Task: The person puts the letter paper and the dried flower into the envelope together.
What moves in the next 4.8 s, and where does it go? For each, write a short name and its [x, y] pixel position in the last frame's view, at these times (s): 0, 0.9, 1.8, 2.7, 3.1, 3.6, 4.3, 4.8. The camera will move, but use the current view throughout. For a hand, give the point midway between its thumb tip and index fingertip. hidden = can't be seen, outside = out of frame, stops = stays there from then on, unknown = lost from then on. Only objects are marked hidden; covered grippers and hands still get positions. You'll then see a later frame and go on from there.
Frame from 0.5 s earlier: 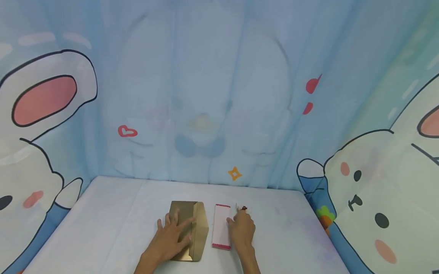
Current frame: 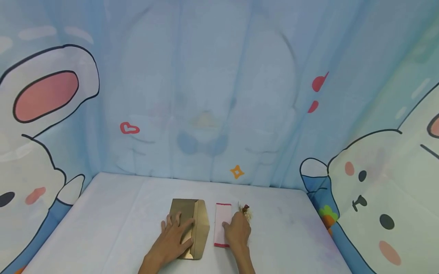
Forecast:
white letter paper with red edges: [222, 225] [216, 221] [204, 225] [198, 226] [196, 226] [195, 226] [193, 228] hidden
right hand: [240, 218] [236, 214] [225, 218] [219, 219] [216, 218] [212, 219] [207, 218] [206, 218]

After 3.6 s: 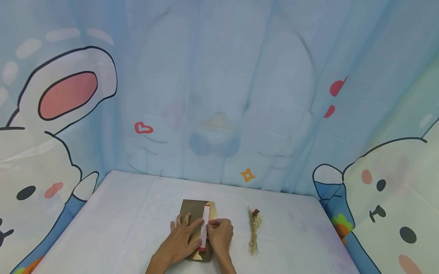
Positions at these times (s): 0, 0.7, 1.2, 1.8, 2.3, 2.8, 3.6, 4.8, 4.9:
small dried flower bouquet: [254, 229] [254, 229] [254, 229] [254, 229] [254, 229] [254, 229] [255, 230] [238, 225] [237, 225]
right hand: [221, 221] [217, 220] [216, 221] [232, 217] [256, 216] [267, 220] [269, 226] [252, 222] [250, 221]

